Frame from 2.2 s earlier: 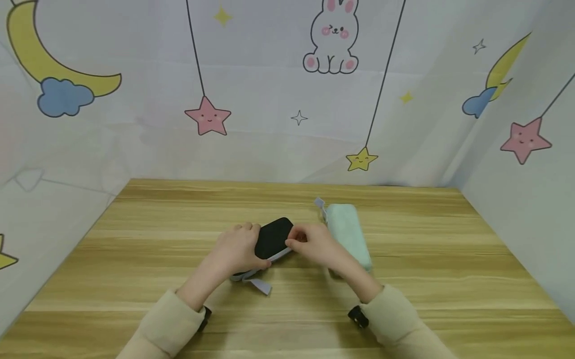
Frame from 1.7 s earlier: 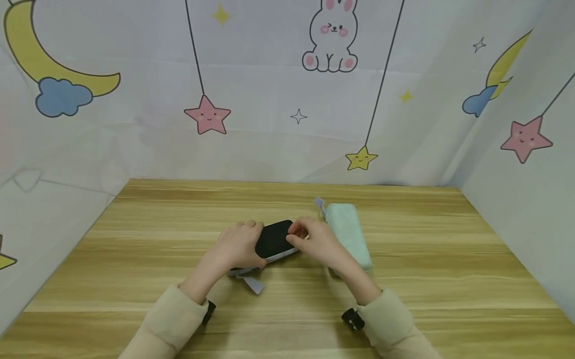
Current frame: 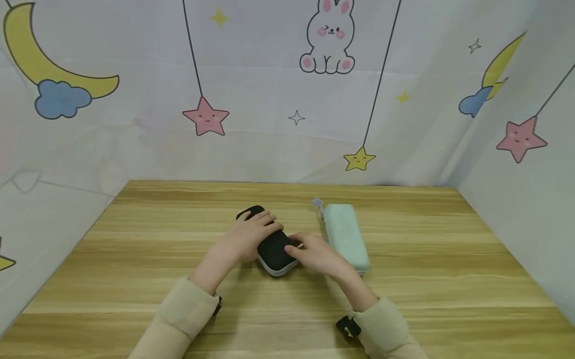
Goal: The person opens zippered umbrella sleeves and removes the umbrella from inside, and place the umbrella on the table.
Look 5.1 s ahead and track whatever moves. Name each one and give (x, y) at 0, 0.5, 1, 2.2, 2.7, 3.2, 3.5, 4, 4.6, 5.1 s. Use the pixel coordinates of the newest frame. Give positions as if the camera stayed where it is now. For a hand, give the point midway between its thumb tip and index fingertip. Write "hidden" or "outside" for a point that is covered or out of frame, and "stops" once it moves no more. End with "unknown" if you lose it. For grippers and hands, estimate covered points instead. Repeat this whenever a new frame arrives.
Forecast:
black zippered case with gray lining: (268, 240) (267, 239) (265, 238) (266, 235) (264, 234) (263, 233) (258, 234) (254, 235) (248, 235) (245, 236)
left hand: (269, 239) (261, 226) (258, 224) (282, 242) (275, 235) (257, 232) (247, 232) (234, 231) (225, 230) (208, 237)

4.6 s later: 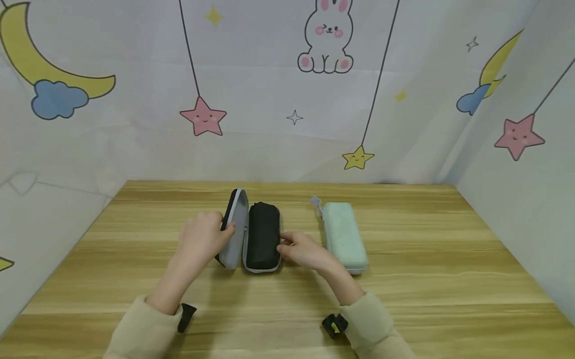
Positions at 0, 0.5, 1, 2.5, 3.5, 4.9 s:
black folded umbrella: (263, 235) (263, 235) (263, 235) (261, 234) (261, 231) (288, 227)
left hand: (224, 229) (207, 235) (201, 240) (216, 235) (214, 235) (209, 237)
right hand: (274, 239) (273, 237) (273, 233) (255, 223) (256, 215) (284, 213)

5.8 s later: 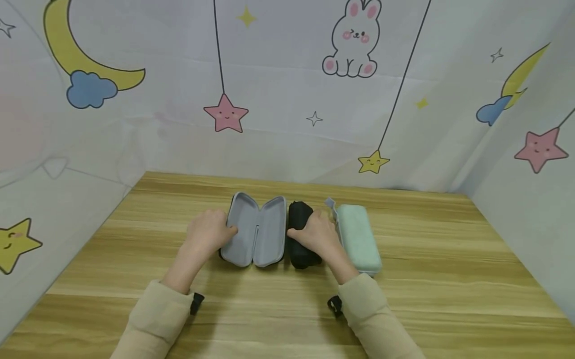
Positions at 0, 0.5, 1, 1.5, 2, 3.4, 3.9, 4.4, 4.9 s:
left hand: (224, 230) (225, 232) (226, 232) (228, 235) (229, 235) (268, 215) (302, 222) (333, 245) (360, 249)
right hand: (300, 218) (298, 220) (299, 220) (301, 220) (304, 222) (339, 213) (341, 208) (336, 204) (329, 204)

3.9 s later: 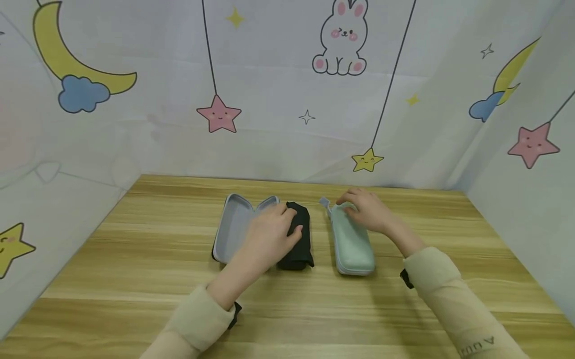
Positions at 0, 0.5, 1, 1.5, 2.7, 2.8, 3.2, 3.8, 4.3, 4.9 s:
left hand: (294, 221) (325, 243) (352, 248) (357, 239) (352, 241) (353, 241) (353, 242) (349, 239) stops
right hand: (335, 206) (329, 203) (323, 203) (322, 205) (343, 208) (343, 208) (345, 205) (357, 207) (351, 209) (354, 210)

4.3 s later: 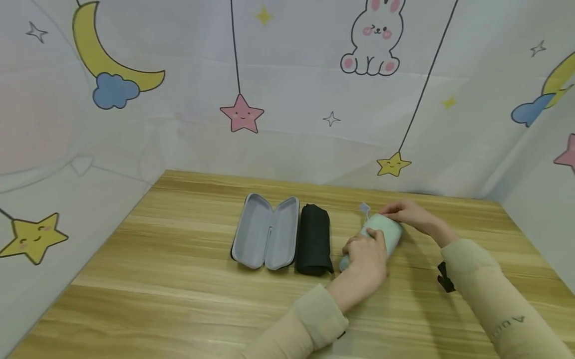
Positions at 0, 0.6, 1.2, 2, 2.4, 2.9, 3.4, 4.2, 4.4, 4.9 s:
right hand: (374, 215) (376, 216) (383, 220) (392, 227) (396, 230) (397, 233) (397, 237) (397, 243) (396, 240) (395, 237)

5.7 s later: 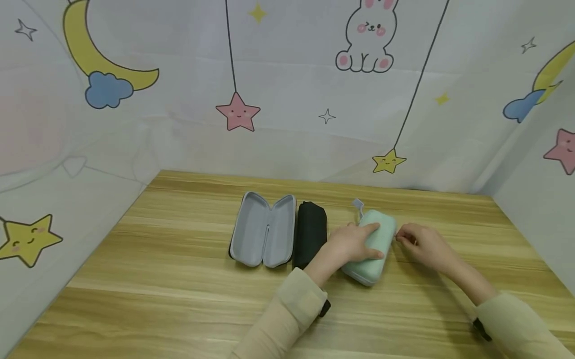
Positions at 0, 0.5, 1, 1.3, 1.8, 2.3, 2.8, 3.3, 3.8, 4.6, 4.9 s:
mint green zippered case: (370, 246) (372, 248) (372, 248) (372, 249) (373, 250) (377, 250) (381, 250) stops
right hand: (390, 239) (388, 243) (388, 241) (389, 243) (389, 246) (391, 249) (393, 253) (397, 257) (401, 261) (411, 268) (412, 269)

